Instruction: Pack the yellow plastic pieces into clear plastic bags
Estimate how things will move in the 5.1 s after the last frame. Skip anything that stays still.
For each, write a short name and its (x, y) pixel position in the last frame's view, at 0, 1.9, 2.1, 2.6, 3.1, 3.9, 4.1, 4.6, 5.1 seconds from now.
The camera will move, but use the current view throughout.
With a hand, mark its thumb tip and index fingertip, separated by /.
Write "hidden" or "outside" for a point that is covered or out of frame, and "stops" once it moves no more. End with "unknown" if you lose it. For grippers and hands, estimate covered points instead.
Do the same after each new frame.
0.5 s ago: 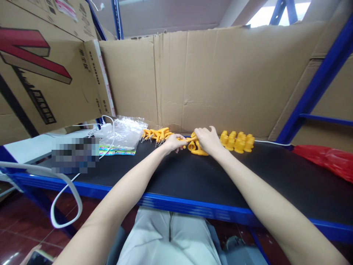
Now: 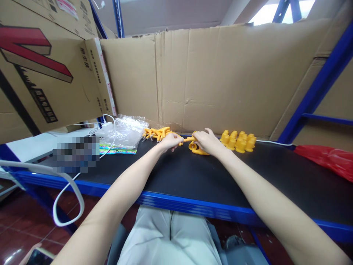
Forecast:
yellow T-handle corkscrew: (182, 141) (171, 127) (175, 128) hidden hidden hidden hidden hidden hidden
yellow plastic corkscrew sheath: (192, 138) (251, 148) stops
yellow T-handle corkscrew: hidden hidden hidden hidden (190, 138) (181, 135) (177, 135) (180, 138) (182, 143)
yellow plastic corkscrew sheath: hidden hidden hidden hidden (199, 138) (197, 131) (194, 134) (193, 139) (191, 138)
left hand: (184, 141)/(183, 144) (176, 137)/(177, 130) (174, 138)/(178, 133) (176, 136)/(178, 135) (176, 139)/(179, 135) (182, 138)/(183, 132) (180, 137)/(179, 133) (181, 142)/(181, 136) (184, 146)/(182, 147)
right hand: (196, 141)/(194, 139) (247, 133)/(252, 131) (231, 128)/(232, 126) (205, 139)/(204, 133) (199, 141)/(200, 138) (189, 135)/(191, 130) (189, 139)/(192, 135) (193, 142)/(191, 138) (197, 137)/(193, 138)

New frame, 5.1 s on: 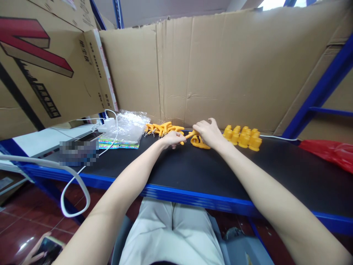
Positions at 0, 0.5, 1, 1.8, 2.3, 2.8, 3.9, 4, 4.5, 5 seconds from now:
yellow T-handle corkscrew: (184, 138) (183, 135) (182, 136) (184, 137) (179, 130) (173, 124) hidden hidden hidden hidden
yellow plastic corkscrew sheath: (194, 132) (195, 133) (193, 135) (204, 126) (222, 136) (227, 134) (227, 136) (227, 136) hidden hidden
yellow T-handle corkscrew: hidden hidden hidden hidden (194, 134) (194, 134) (190, 131) (191, 128) (185, 124) (184, 131)
yellow plastic corkscrew sheath: hidden hidden hidden hidden (195, 140) (195, 140) (198, 134) (199, 132) (198, 127) (195, 131)
left hand: (186, 140)/(185, 142) (185, 139)/(183, 135) (183, 140)/(182, 136) (186, 137)/(184, 140) (181, 133)/(182, 134) (178, 128)/(176, 126) (179, 136)/(178, 131) (179, 137)/(178, 131) (181, 134)/(181, 121) (182, 135)/(187, 128)
right hand: (200, 131)/(195, 132) (198, 134)/(195, 133) (196, 137)/(194, 137) (208, 127)/(204, 126) (220, 133)/(223, 134) (224, 134)/(229, 132) (200, 131)/(198, 133) (202, 129)/(199, 130) (204, 125)/(199, 125) (199, 127)/(191, 127)

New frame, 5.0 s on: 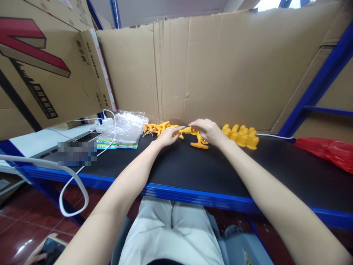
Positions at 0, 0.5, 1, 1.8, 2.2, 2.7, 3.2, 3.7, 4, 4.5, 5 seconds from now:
yellow T-handle corkscrew: (181, 130) (181, 130) (182, 132) (180, 135) (181, 131) (181, 131) (187, 134) (182, 130) (176, 127) (174, 129) hidden
yellow plastic corkscrew sheath: (192, 130) (193, 136) (194, 132) (192, 132) (193, 131) (193, 131) (196, 127) (216, 130) (216, 133) (219, 135) hidden
left hand: (180, 134)/(185, 127) (178, 132)/(182, 126) (183, 136)/(183, 130) (182, 137)/(180, 134) (183, 135)/(183, 129) (183, 135)/(184, 129) (189, 133)/(189, 138) (182, 131)/(186, 134) (179, 133)/(180, 133) (179, 133)/(179, 126) (181, 142)/(178, 130)
right hand: (197, 127)/(189, 126) (190, 136)/(192, 137) (195, 134)/(195, 132) (192, 133)/(192, 133) (193, 133)/(193, 131) (194, 132)/(194, 132) (201, 125)/(197, 125) (215, 129)/(216, 126) (217, 133)/(216, 130) (219, 132)/(220, 129) (200, 138)/(204, 136)

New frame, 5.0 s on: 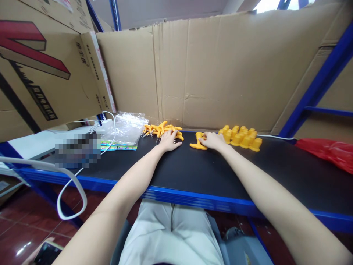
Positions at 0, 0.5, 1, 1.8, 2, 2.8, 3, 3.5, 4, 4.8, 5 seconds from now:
yellow T-handle corkscrew: (205, 136) (206, 136) (205, 125) (193, 123) (183, 126) (181, 132) (182, 133) (183, 138) (181, 133) (183, 134) (185, 137)
yellow plastic corkscrew sheath: (208, 138) (211, 134) (214, 130) (205, 128) (197, 127) (192, 131) stops
left hand: (181, 144)/(178, 131) (180, 141)/(176, 131) (174, 138)/(178, 134) (178, 139)/(181, 134) (181, 134)/(184, 124) (183, 135)/(183, 129) (184, 136)/(184, 131) (186, 140)/(184, 140) (182, 137)/(182, 131) (186, 136)/(185, 137) (187, 136)/(186, 139)
right hand: (200, 139)/(204, 138) (207, 142)/(210, 139) (213, 132)/(217, 132) (205, 130)/(206, 130) (202, 131)/(198, 126) (195, 133)/(193, 131) (196, 132)/(193, 131) (198, 133)/(193, 132) (194, 134)/(192, 131) (199, 130)/(195, 129) (199, 130)/(194, 130)

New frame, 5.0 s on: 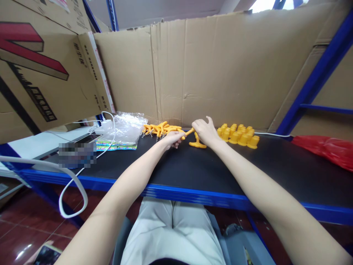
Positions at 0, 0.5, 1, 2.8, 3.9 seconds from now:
yellow T-handle corkscrew: (184, 135) (183, 136) (184, 137) (167, 122) hidden
yellow plastic corkscrew sheath: (192, 130) (192, 132) (195, 134) (234, 140) hidden
left hand: (186, 135)/(185, 138) (185, 135)/(184, 139) (185, 136)/(185, 140) (172, 125)/(173, 122) (179, 132)/(182, 131)
right hand: (197, 128)/(193, 128) (197, 129)/(194, 130) (196, 133)/(195, 132) (231, 140)/(235, 141) (204, 142)/(196, 139)

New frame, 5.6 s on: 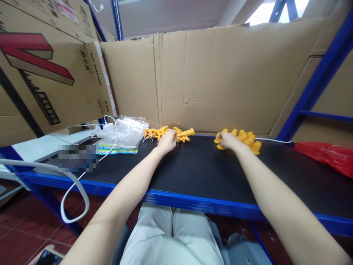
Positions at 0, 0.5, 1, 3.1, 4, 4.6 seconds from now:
yellow T-handle corkscrew: (177, 135) (180, 137) (185, 137) hidden hidden hidden
yellow plastic corkscrew sheath: (188, 132) (192, 135) (194, 137) (230, 142) hidden hidden
yellow plastic corkscrew sheath: (218, 139) hidden hidden (218, 139) (218, 139) (211, 145)
left hand: (177, 138)/(178, 137) (179, 139)/(180, 138) (183, 138)/(186, 138) (176, 143)/(180, 134) (177, 144)/(182, 140) (178, 131)/(178, 127)
right hand: (219, 142)/(218, 140) (205, 134)/(206, 133) (197, 136)/(196, 137) (227, 140)/(229, 141) (224, 140)/(225, 140) (209, 148)/(210, 145)

